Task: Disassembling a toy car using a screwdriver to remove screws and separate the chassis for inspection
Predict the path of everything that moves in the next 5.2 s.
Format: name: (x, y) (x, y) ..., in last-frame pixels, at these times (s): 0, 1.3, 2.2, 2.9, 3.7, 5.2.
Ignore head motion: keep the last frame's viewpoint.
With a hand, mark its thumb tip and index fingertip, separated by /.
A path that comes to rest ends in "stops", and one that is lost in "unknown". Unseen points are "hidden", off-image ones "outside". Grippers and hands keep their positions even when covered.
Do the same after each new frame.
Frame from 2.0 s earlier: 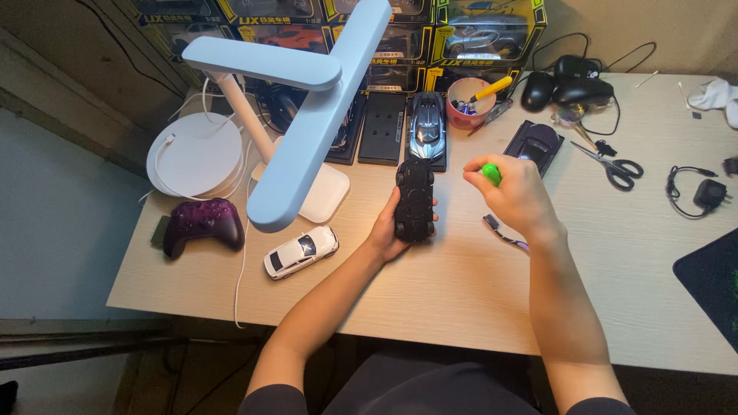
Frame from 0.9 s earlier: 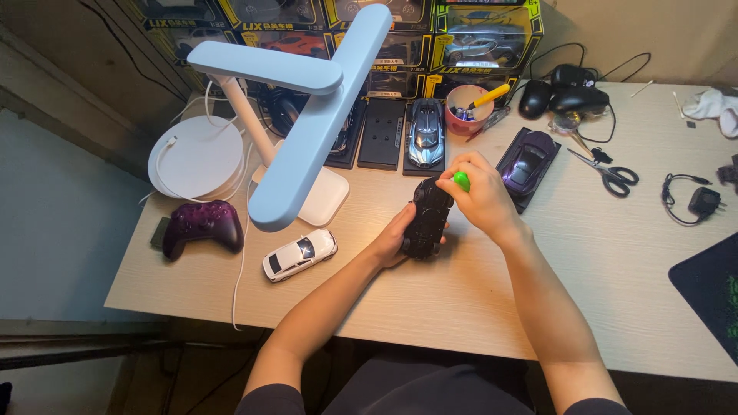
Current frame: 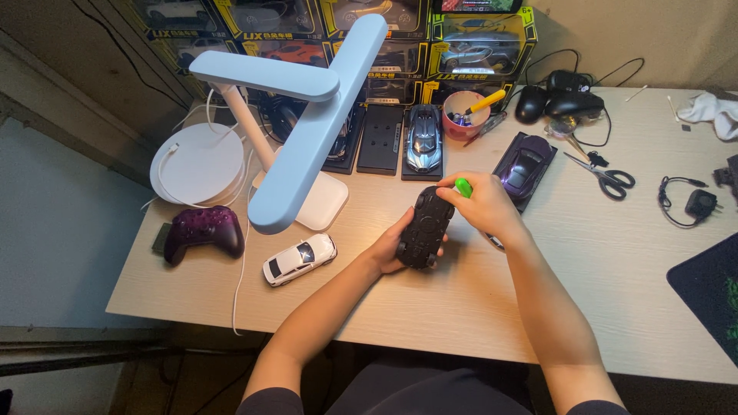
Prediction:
green-handled screwdriver: (461, 186) (463, 185) (499, 175) (477, 177) stops
left hand: (410, 205)/(447, 226) (410, 205)/(446, 227) (406, 197)/(439, 217) (409, 198)/(441, 220) (422, 210)/(437, 210) (422, 208)/(436, 210)
right hand: (441, 192)/(439, 185) (444, 190)/(440, 186) (497, 170)/(507, 169) (472, 170)/(483, 170) (475, 181)/(486, 180) (490, 180)/(499, 169)

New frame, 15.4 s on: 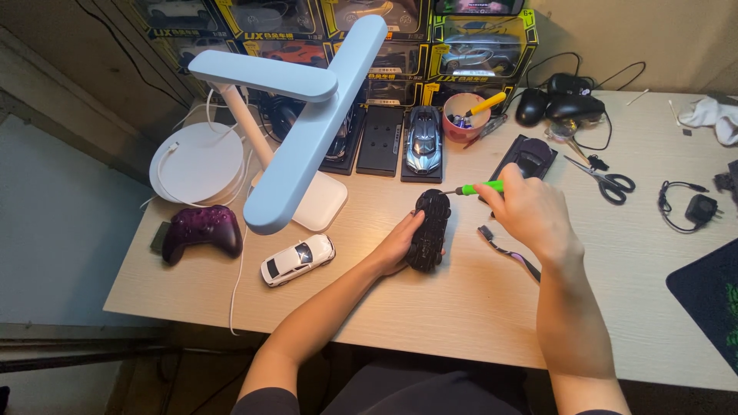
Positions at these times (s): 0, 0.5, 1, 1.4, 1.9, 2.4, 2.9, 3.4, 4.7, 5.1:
left hand: (425, 216)/(437, 212) (425, 217)/(438, 214) (434, 229)/(440, 217) (436, 239)/(439, 221) (439, 247)/(444, 227) (439, 251)/(443, 230) stops
right hand: (481, 184)/(507, 187) (484, 189)/(499, 176) (487, 189)/(500, 174) (480, 184)/(509, 187) (484, 181)/(512, 182) (483, 194)/(497, 185) (487, 195)/(497, 182) (483, 197)/(491, 187) (482, 190)/(493, 185) (479, 195)/(488, 190)

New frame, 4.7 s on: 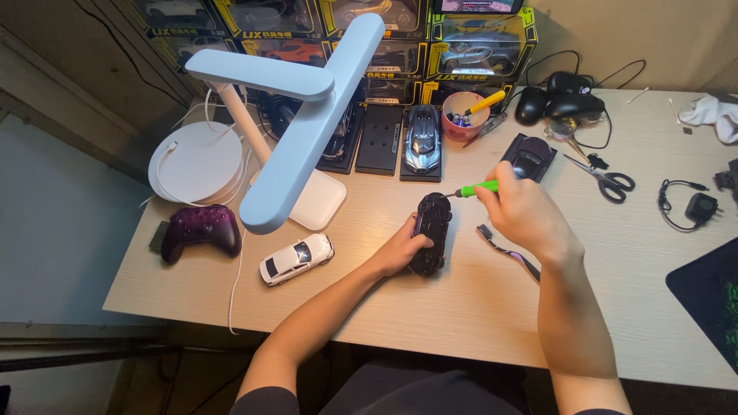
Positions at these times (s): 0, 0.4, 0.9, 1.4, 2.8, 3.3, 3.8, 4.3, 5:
blue toy car with black underside: (430, 234) (430, 234) (430, 234) (430, 234) (410, 213) (388, 203) (392, 206) (391, 205) (402, 216)
green-handled screwdriver: (475, 189) (475, 190) (476, 187) (475, 192) (569, 180) (572, 183) (563, 190) (560, 194) (566, 199)
left hand: (441, 254)/(445, 229) (441, 252)/(444, 229) (441, 252)/(444, 229) (442, 254)/(444, 232) (391, 199)/(425, 199) (365, 189)/(403, 188) (370, 192)/(409, 192) (369, 189)/(409, 193) (416, 237)/(405, 197)
right hand: (480, 189)/(491, 183) (477, 193)/(486, 188) (485, 185)/(497, 177) (482, 194)/(488, 186) (589, 192)/(600, 181) (592, 194)/(601, 184) (582, 198)/(594, 187) (577, 201)/(588, 190) (585, 209)/(597, 194)

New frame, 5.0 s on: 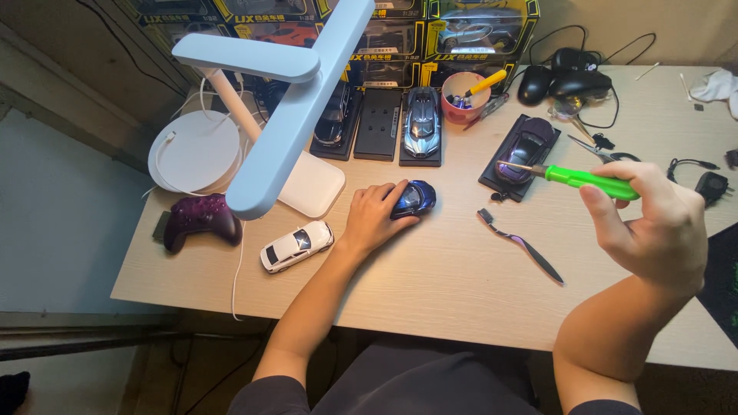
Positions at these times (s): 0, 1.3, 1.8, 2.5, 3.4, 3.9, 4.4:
blue toy car with black underside: (404, 201) (388, 207) (435, 194) (454, 185) (372, 167) stops
green-handled screwdriver: (571, 178) (585, 186) (606, 180) (615, 180) (617, 218) (604, 227) (603, 227)
left hand: (418, 221)/(406, 181) (401, 206)/(365, 157) (430, 214)/(411, 176) (461, 204)/(454, 169) (353, 163)/(383, 158) stops
right hand: (591, 187)/(604, 171) (604, 197)/(617, 179) (627, 189)/(640, 174) (637, 188)/(649, 172) (629, 238)/(636, 223) (615, 246)/(618, 243) (604, 248)/(605, 245)

